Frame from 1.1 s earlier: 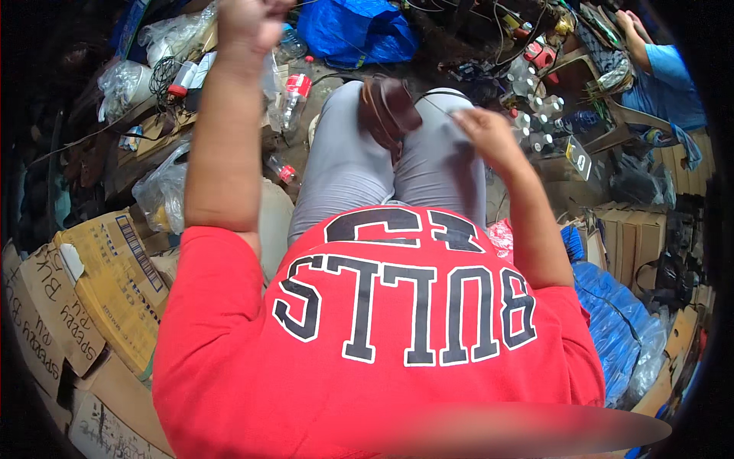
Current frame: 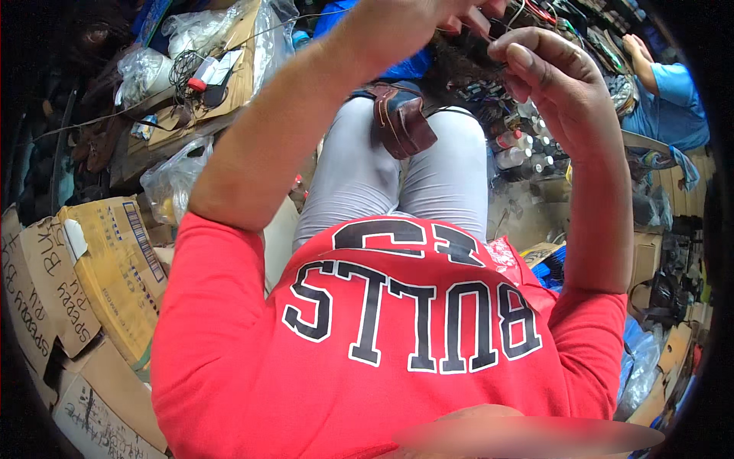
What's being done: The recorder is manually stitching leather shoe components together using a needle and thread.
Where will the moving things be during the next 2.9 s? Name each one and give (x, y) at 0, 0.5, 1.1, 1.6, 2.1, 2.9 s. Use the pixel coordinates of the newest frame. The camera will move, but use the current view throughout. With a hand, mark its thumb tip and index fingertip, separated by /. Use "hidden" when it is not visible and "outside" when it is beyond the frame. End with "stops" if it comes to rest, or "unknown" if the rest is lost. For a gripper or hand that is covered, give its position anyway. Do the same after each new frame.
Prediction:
stitching thread with needle: (486, 38) (497, 38) (406, 62) (345, 104) (327, 106) (303, 108)
left hand: outside/(500, 16) (479, 63)/(488, 63) outside/(294, 12) (203, 39)/(209, 45) unknown
right hand: (518, 58)/(499, 47) (523, 54)/(518, 43) (529, 79)/(524, 94) (513, 133)/(508, 155) (572, 82)/(527, 118) (483, 200)/(481, 206)

